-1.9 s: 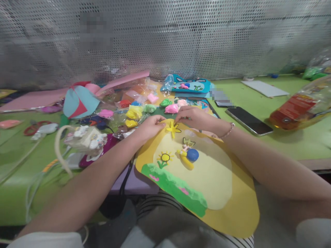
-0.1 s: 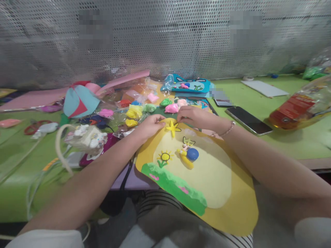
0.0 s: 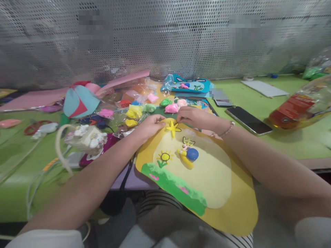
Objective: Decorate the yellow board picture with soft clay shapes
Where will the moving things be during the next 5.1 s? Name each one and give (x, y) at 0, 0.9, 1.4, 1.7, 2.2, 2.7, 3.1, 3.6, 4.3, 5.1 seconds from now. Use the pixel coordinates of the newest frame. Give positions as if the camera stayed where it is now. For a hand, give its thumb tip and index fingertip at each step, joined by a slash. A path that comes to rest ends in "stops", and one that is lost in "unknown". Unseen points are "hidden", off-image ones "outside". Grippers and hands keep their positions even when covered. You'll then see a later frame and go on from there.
left hand: (168, 125)/(167, 123) (168, 124)/(168, 123) (169, 125)/(168, 123) (166, 124)/(166, 123) (165, 124)/(165, 123) (160, 123)/(162, 121) (159, 123)/(163, 121) (160, 124)/(163, 121) (167, 125)/(168, 123) (168, 125)/(169, 123)
right hand: (180, 120)/(179, 125) (181, 123)/(179, 126) (183, 119)/(182, 122) (183, 119)/(181, 122) (183, 121)/(181, 123) (177, 117)/(177, 116) (180, 114)/(178, 111) (176, 110)/(182, 117) (173, 115)/(182, 123) (174, 116)/(186, 123)

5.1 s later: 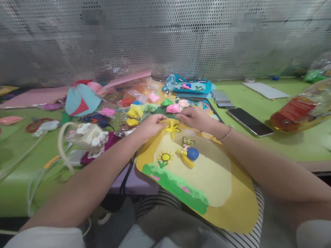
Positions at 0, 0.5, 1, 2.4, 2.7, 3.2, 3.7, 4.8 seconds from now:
right hand: (176, 116)/(187, 123) (173, 120)/(186, 125) (172, 122)/(184, 126) (181, 123)/(180, 127) (181, 120)/(180, 125) (182, 122)/(179, 126) (183, 122)/(178, 126) (182, 125)/(178, 128)

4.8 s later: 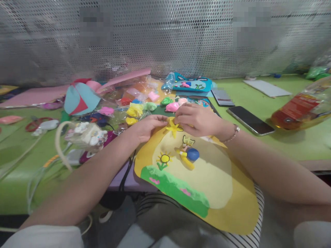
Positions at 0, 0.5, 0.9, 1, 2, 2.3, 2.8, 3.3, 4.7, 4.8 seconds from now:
yellow board with clay picture: (197, 172) (197, 172) (196, 173) (196, 173) (195, 171) (194, 170) (191, 165) (189, 155) (189, 161) (189, 161)
left hand: (170, 125)/(170, 121) (170, 125)/(170, 121) (170, 125)/(170, 121) (170, 125)/(170, 121) (169, 124)/(169, 120) (165, 122)/(169, 121) (150, 120)/(151, 112) (157, 113)/(156, 99) (176, 128)/(178, 118) (177, 128)/(179, 119)
right hand: (182, 124)/(177, 127) (184, 122)/(178, 124) (183, 123)/(178, 126) (181, 124)/(178, 125) (181, 120)/(174, 120) (180, 122)/(174, 119) (183, 124)/(176, 122) (186, 120)/(182, 114) (177, 122)/(181, 129) (177, 122)/(182, 129)

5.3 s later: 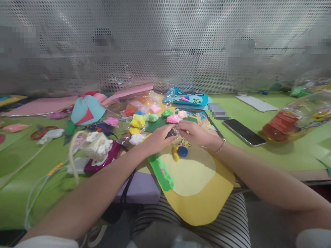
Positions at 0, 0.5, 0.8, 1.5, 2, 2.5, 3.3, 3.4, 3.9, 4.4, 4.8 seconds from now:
black clay in clear wrapper: (172, 133) (163, 123) hidden hidden hidden hidden hidden hidden hidden hidden hidden
left hand: (176, 136)/(177, 126) (164, 127)/(163, 113) (152, 132)/(157, 121) (161, 133)/(158, 136) (155, 135)/(157, 135) (166, 127)/(164, 120) (173, 129)/(171, 129) stops
right hand: (179, 131)/(181, 136) (181, 121)/(181, 124) (180, 120)/(184, 127) (181, 125)/(186, 129) (180, 121)/(185, 131) (185, 115)/(190, 127) (179, 127)/(178, 127) (180, 126)/(178, 127) (182, 126)/(177, 130) (182, 125)/(180, 132) (182, 127)/(179, 132)

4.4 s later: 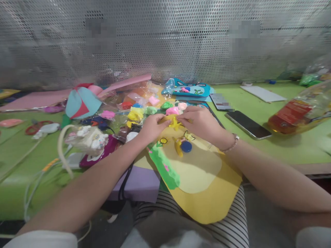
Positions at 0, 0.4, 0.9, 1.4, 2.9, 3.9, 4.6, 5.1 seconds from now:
left hand: (172, 122)/(171, 123) (173, 121)/(171, 123) (175, 121)/(171, 122) (172, 121)/(170, 121) (174, 123)/(171, 126) (169, 123)/(172, 114) (177, 133)/(178, 126) (177, 133)/(178, 127)
right hand: (182, 118)/(179, 125) (182, 119)/(178, 125) (182, 120)/(179, 125) (186, 120)/(178, 124) (181, 121)/(180, 124) (191, 112)/(183, 114) (188, 123)/(181, 124) unknown

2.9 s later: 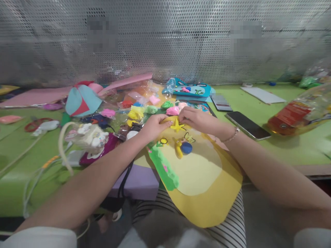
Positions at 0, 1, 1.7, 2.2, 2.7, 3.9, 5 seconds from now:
left hand: (175, 123)/(172, 126) (170, 123)/(172, 114) (177, 133)/(178, 126) (177, 132)/(178, 127) (177, 132)/(178, 127) (181, 130)/(179, 123) (182, 132)/(180, 123)
right hand: (182, 120)/(180, 124) (191, 112)/(183, 114) (188, 123)/(181, 124) unknown

